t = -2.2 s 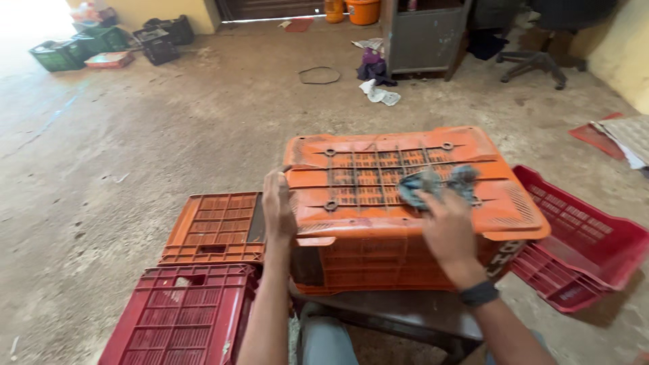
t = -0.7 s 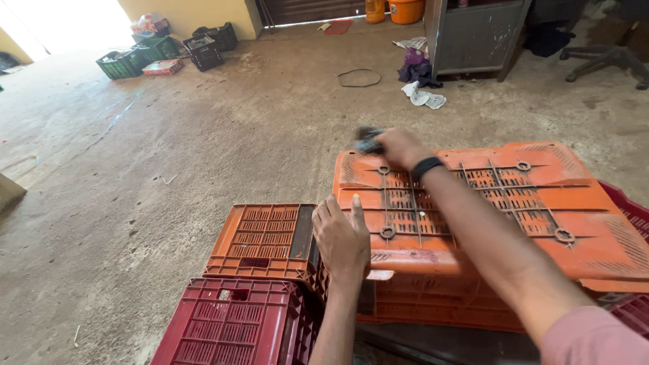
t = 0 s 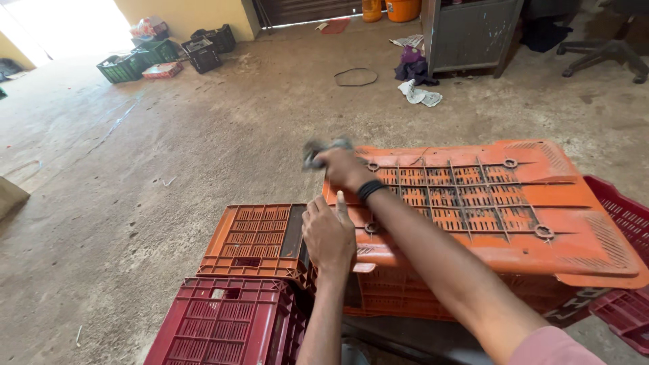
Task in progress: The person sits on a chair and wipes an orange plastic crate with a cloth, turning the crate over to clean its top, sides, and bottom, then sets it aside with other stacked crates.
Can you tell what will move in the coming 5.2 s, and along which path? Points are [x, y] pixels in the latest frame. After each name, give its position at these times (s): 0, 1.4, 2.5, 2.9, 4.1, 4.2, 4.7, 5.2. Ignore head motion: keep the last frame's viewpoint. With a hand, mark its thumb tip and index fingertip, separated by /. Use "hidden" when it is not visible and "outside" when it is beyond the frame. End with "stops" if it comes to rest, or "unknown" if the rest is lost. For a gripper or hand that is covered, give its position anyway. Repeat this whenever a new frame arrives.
orange plastic crate with white lettering: [472, 228] [478, 250] [472, 234] [459, 232] [459, 233] [461, 229] [443, 220] [447, 221]
blue-grey cloth: [322, 153] [554, 167] [457, 249] [587, 224] [320, 185] [307, 178] [458, 130] [447, 184]
left hand: [339, 195]/[322, 202] [360, 217]/[359, 186] [400, 202]/[386, 188] [396, 198]/[379, 186] [312, 196]/[300, 179] [322, 194]/[299, 178] [327, 193]/[301, 188] [330, 201]/[312, 194]
right hand: [326, 170]/[312, 164] [533, 192]/[513, 172] [523, 274]/[478, 252] [619, 256]/[587, 225] [317, 213]/[310, 208] [308, 196]/[302, 194] [474, 140]/[458, 131] [464, 219]/[446, 211]

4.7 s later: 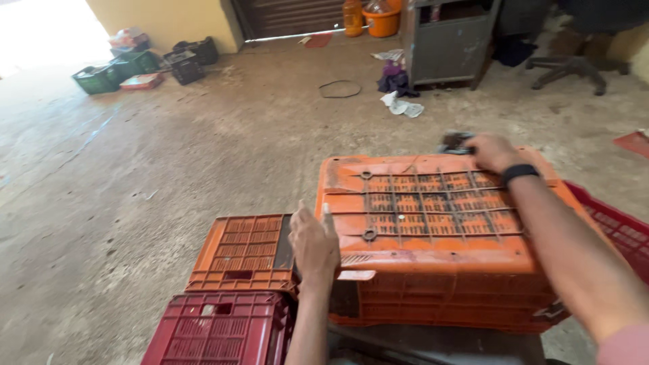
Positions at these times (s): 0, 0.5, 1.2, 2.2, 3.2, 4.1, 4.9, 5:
orange plastic crate with white lettering: [446, 238] [450, 239] [471, 247] [468, 239] [466, 250] [483, 255] [466, 255] [472, 255]
blue-grey cloth: [455, 144] [448, 201] [524, 170] [379, 168] [331, 229] [376, 212] [437, 219] [404, 243]
left hand: [326, 210]/[299, 204] [329, 218]/[311, 211] [378, 222]/[371, 202] [371, 198]/[359, 186] [332, 222]/[310, 195] [350, 203]/[347, 197] [354, 209]/[348, 200] [359, 212]/[351, 202]
right hand: [472, 155]/[455, 145] [466, 237]/[448, 229] [568, 208]/[524, 190] [370, 190]/[360, 171] [335, 247]/[325, 246] [370, 261]/[370, 248] [443, 247]/[428, 231] [434, 282]/[418, 269]

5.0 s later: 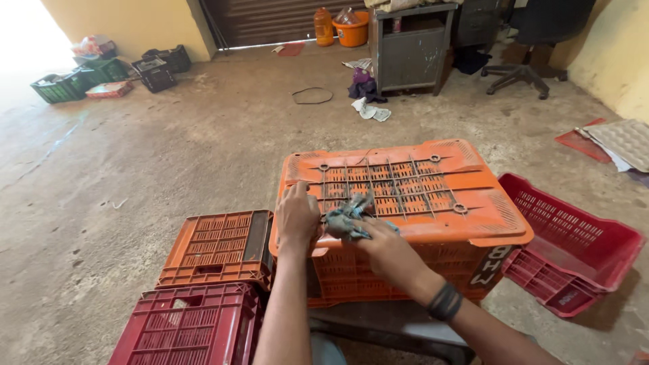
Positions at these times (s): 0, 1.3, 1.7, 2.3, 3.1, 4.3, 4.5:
orange plastic crate with white lettering: [398, 221] [390, 218] [386, 210] [376, 212] [382, 223] [394, 222] [391, 222]
blue-grey cloth: [348, 218] [471, 169] [390, 136] [291, 168] [397, 169] [361, 205] [466, 188]
left hand: [312, 195]/[306, 187] [311, 196]/[306, 194] [307, 192]/[301, 188] [290, 184]/[281, 180] [297, 188]/[295, 188] [299, 191]/[293, 185] [294, 190]/[276, 189]
right hand: [373, 249]/[360, 239] [481, 191]/[479, 174] [370, 140]/[372, 135] [298, 191]/[285, 186] [395, 176]/[395, 147] [367, 233]/[357, 224] [481, 214]/[461, 195]

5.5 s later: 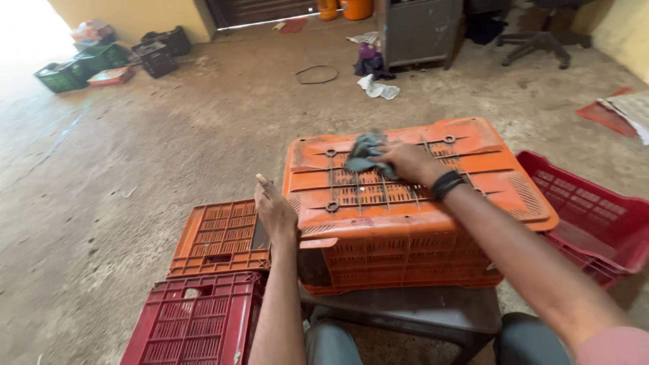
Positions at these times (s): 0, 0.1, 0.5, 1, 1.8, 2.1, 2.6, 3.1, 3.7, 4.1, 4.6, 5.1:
orange plastic crate with white lettering: [411, 208] [409, 208] [408, 210] [401, 212] [415, 207] [415, 202] [412, 205] [412, 205] [407, 210] [407, 211] [399, 215] [404, 209]
blue-grey cloth: [368, 154] [388, 150] [339, 173] [449, 153] [466, 127] [421, 120] [287, 158] [382, 179] [341, 188] [368, 160] [412, 145] [345, 209]
left hand: [259, 176]/[267, 180] [261, 176]/[271, 180] [286, 171]/[282, 181] [298, 174]/[279, 186] [307, 171]/[286, 180] [301, 169]/[283, 174] [237, 189]/[259, 189] [240, 195]/[257, 195] [251, 189]/[267, 196] [257, 190]/[268, 193] [273, 187]/[277, 195] [272, 188]/[278, 196]
right hand: [387, 165]/[365, 159] [411, 160]/[386, 151] [328, 200]/[318, 190] [470, 159]/[452, 146] [485, 137]/[462, 127] [414, 123]/[404, 115] [255, 184]/[256, 193] [402, 215]/[378, 197] [347, 205]/[333, 179] [388, 162]/[370, 159] [409, 154]/[409, 157] [396, 234]/[354, 230]

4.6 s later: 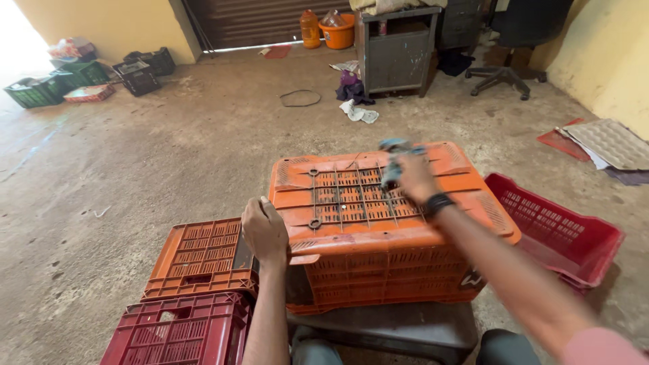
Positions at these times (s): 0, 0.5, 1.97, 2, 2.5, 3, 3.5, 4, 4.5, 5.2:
orange plastic crate with white lettering: [387, 228] [393, 222] [405, 217] [405, 219] [390, 227] [388, 225] [406, 234] [451, 250] [461, 246] [412, 235]
blue-grey cloth: [398, 160] [336, 222] [318, 140] [335, 139] [435, 146] [544, 257] [551, 248] [592, 161] [572, 191] [510, 192]
left hand: [263, 199]/[267, 209] [262, 201]/[268, 209] [282, 191]/[269, 190] [283, 191]/[270, 190] [281, 195]/[270, 200] [228, 231]/[251, 228] [258, 257]/[264, 242] [300, 169]/[294, 191] [514, 232]/[462, 201] [481, 253]/[434, 201]
right hand: [395, 169]/[395, 172] [386, 246]/[346, 242] [305, 157]/[303, 157] [314, 154]/[314, 156] [461, 160]/[441, 146] [573, 257]/[562, 238] [558, 245]/[551, 228] [627, 175]/[619, 177] [597, 247]/[586, 195] [560, 236]/[534, 214]

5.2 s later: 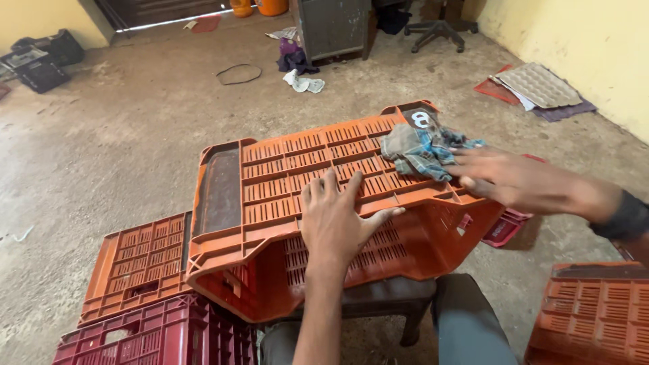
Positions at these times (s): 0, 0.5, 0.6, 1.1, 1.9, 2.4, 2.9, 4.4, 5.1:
orange plastic crate with white lettering: [340, 208] [343, 211] [339, 212] [336, 203] [333, 203] [331, 207] [335, 208] [346, 197] [349, 193]
blue-grey cloth: [426, 151] [393, 105] [408, 108] [423, 95] [408, 154] [411, 153] [377, 177] [357, 183] [385, 168]
left hand: [400, 215]/[355, 171] [397, 203]/[350, 172] [394, 205]/[348, 174] [387, 204]/[343, 172] [382, 206]/[342, 172] [381, 201]/[339, 171] [355, 178]/[335, 175] [212, 197]/[194, 208] [200, 201]/[198, 213]
right hand: [468, 186]/[449, 168] [408, 126]/[410, 116] [415, 135]/[426, 126] [443, 122]/[440, 105] [441, 155]/[412, 137] [456, 157]/[423, 147] [389, 203]/[374, 185] [372, 206]/[361, 187] [415, 200]/[394, 173]

